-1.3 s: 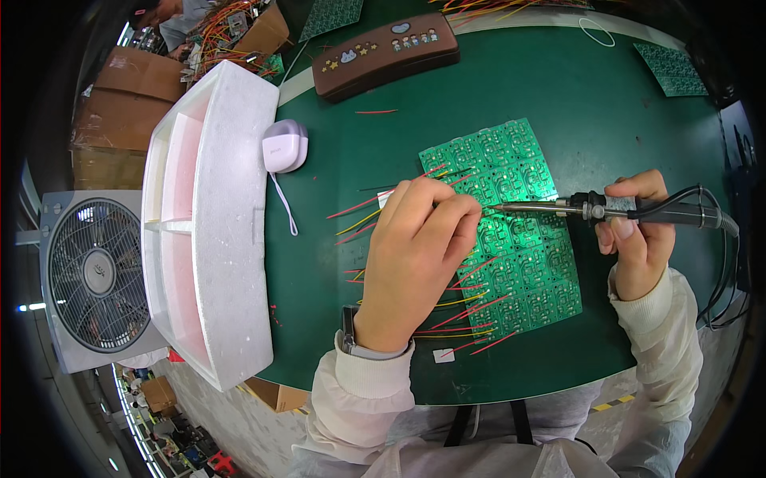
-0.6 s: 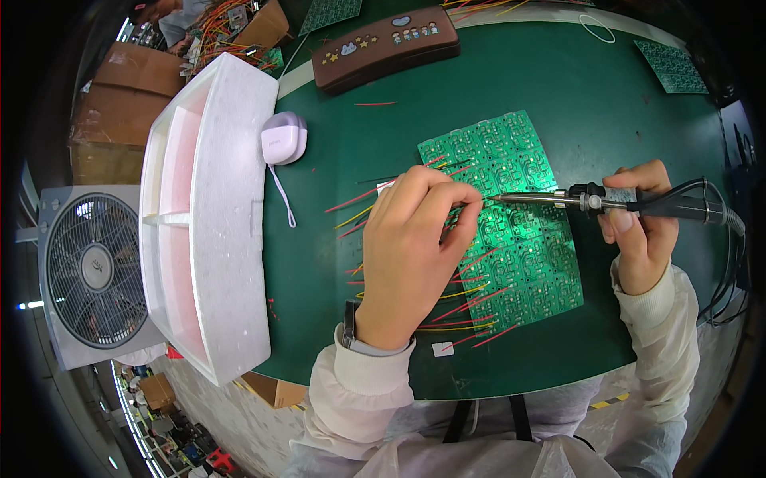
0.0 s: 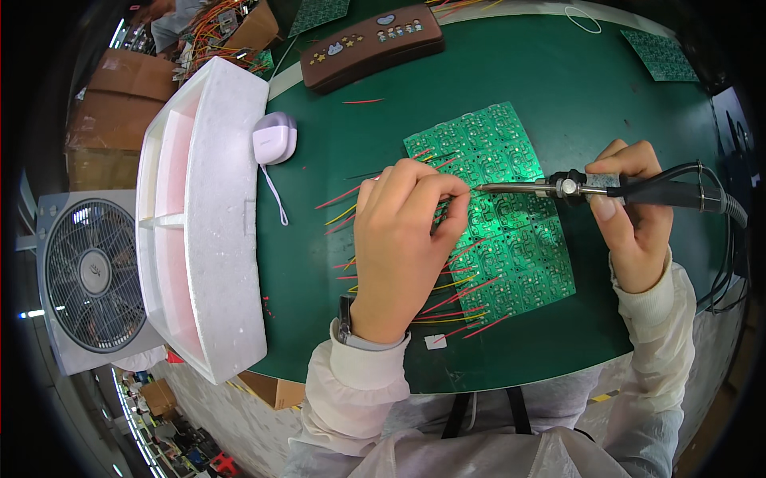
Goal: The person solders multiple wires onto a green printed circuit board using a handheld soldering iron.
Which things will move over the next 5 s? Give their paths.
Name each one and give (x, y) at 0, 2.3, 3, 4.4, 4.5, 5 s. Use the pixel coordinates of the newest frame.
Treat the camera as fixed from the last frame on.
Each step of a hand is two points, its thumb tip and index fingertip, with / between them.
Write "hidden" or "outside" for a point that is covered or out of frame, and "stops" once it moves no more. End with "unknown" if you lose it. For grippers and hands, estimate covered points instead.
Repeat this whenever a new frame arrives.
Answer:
soldering iron: (595, 186) (590, 189) (603, 190) (599, 135) (588, 144) (578, 169)
left hand: (448, 199)/(451, 192) (447, 198)/(449, 192) (450, 198)/(453, 193) (136, 239)/(135, 232) (163, 242)/(162, 235) (177, 245)/(175, 243)
right hand: (590, 195)/(593, 173) (590, 191)/(592, 172) (597, 196)/(603, 174) (600, 139)/(603, 122) (585, 148)/(591, 128) (577, 178)/(584, 153)

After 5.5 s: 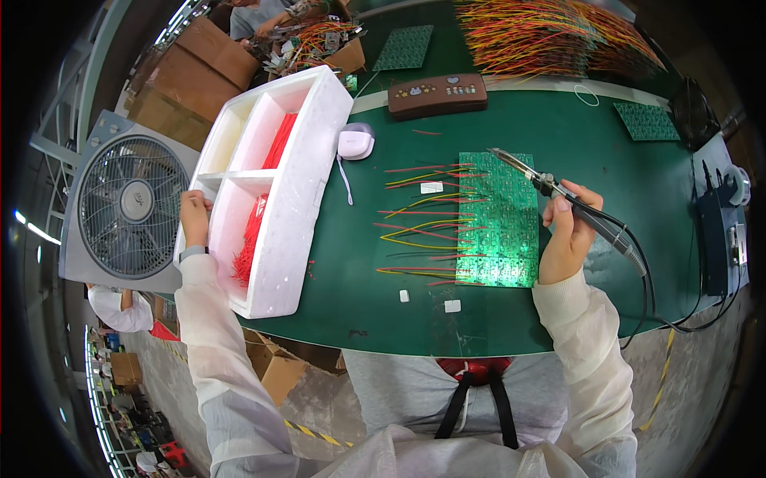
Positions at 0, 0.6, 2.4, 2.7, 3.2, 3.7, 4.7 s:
soldering iron: (559, 191) (579, 197) (574, 233) stops
left hand: (201, 196)/(201, 193) (460, 202)/(461, 200) (477, 228)/(478, 219) stops
right hand: (558, 199)/(565, 183) (578, 205)/(589, 190) (577, 238)/(584, 221) (575, 239)/(583, 222) (573, 245)/(581, 228) stops

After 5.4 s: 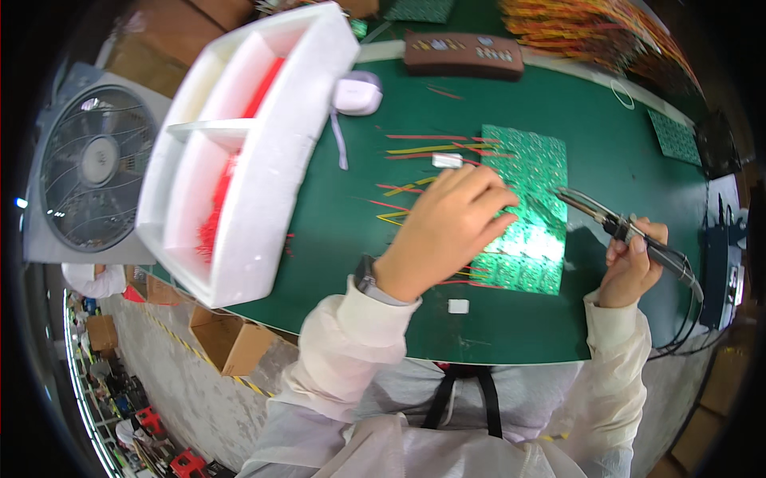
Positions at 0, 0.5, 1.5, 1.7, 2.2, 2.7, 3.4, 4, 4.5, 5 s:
soldering iron: (627, 233) (620, 227) (617, 233) (619, 234) (616, 232) (617, 239) (614, 282) (610, 283) stops
black wire: hidden hidden hidden (433, 185) hidden hidden (482, 254) (482, 259) stops
black wire: hidden hidden hidden hidden (364, 174) (350, 183) stops
left hand: (502, 218)/(507, 206) (153, 160)/(152, 148) (213, 133)/(219, 113) (409, 204)/(417, 195) (350, 181)/(348, 176) (463, 214)/(454, 201) (493, 253)/(500, 244) stops
right hand: (639, 233)/(638, 226) (632, 230)/(629, 224) (624, 233)/(624, 226) (627, 233)/(626, 227) (626, 234)/(625, 227) (623, 241)/(626, 233) (618, 291)/(623, 270) (611, 294)/(617, 271) (608, 295)/(617, 272) (604, 301)/(617, 275)

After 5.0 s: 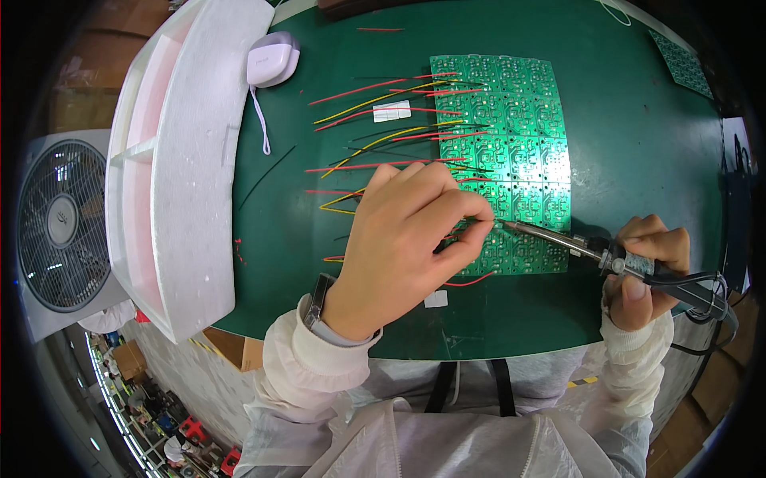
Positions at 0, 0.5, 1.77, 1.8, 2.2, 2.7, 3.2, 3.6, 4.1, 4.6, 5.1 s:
soldering iron: (626, 263) (627, 264) (642, 247) (643, 246) (646, 244) (643, 277) (629, 294) (627, 295) (623, 295) stops
black wire: (456, 235) (460, 233) (463, 224) (464, 223) (395, 225) stops
black wire: (264, 174) (264, 174) (264, 174) (264, 174) (263, 169) (370, 212) (491, 266) stops
left hand: (468, 224)/(476, 220) (467, 224)/(478, 220) (465, 223)/(473, 215) (464, 223)/(472, 215) (282, 161)/(278, 150) (416, 252)/(415, 241) (465, 267)/(472, 264) (467, 262)/(475, 262) stops
right hand: (622, 285)/(637, 244) (619, 292)/(639, 248) (660, 272)/(658, 230) (661, 271)/(658, 230) (664, 268)/(662, 233) (662, 294)/(653, 258) (639, 314)/(641, 269) (630, 314)/(635, 270) (625, 317)/(633, 273) unknown

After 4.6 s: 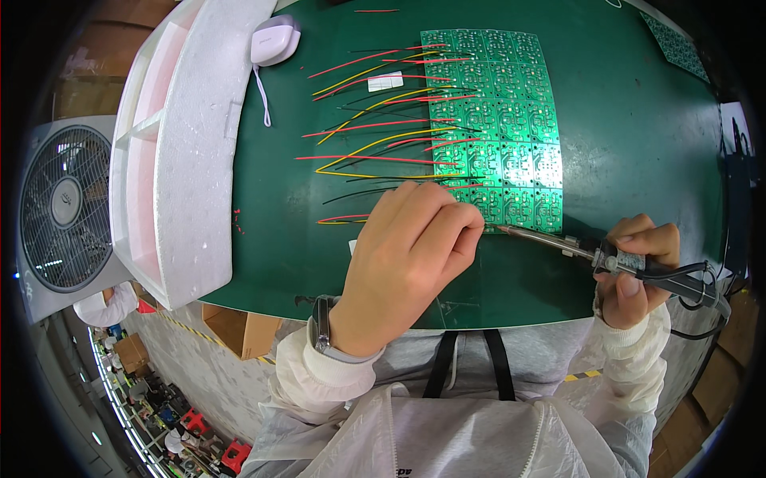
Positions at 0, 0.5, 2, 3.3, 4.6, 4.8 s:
soldering iron: (619, 259) (616, 259) (610, 279) (608, 280) (658, 169) (666, 171)
left hand: (452, 227)/(463, 223) (453, 227)/(465, 223) (456, 228)/(469, 222) (454, 231)/(468, 225) (380, 213)/(357, 179) (149, 80)/(140, 73)

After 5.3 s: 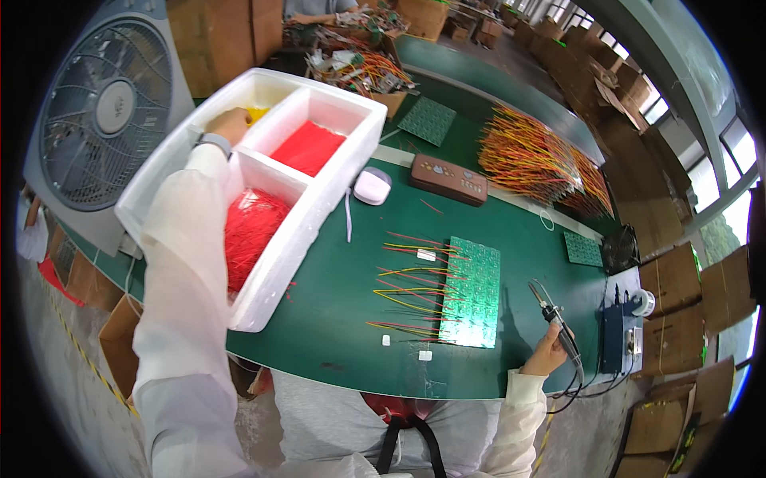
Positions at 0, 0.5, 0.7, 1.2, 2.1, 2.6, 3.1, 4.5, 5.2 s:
soldering iron: (555, 320) (571, 290) (566, 268) (568, 265) (560, 260) (560, 263) (551, 269) (524, 290) hidden
yellow wire: hidden hidden hidden hidden (445, 188) (400, 214) (440, 221) (449, 232) (448, 233)
left hand: (251, 127)/(245, 120) (246, 125)/(246, 126) (245, 124)/(244, 124) (233, 114)/(232, 116) (440, 157)/(439, 159) (395, 195)/(398, 195) (452, 245)/(452, 238) (457, 256)/(457, 254) (455, 256)/(456, 253)
right hand: (554, 326)/(557, 322) (572, 294)/(565, 291) (566, 269)/(565, 268) (563, 262)/(569, 263) (561, 259)/(563, 260) (558, 260)/(560, 261) (545, 266)/(552, 265) (521, 286)/(528, 293) unknown

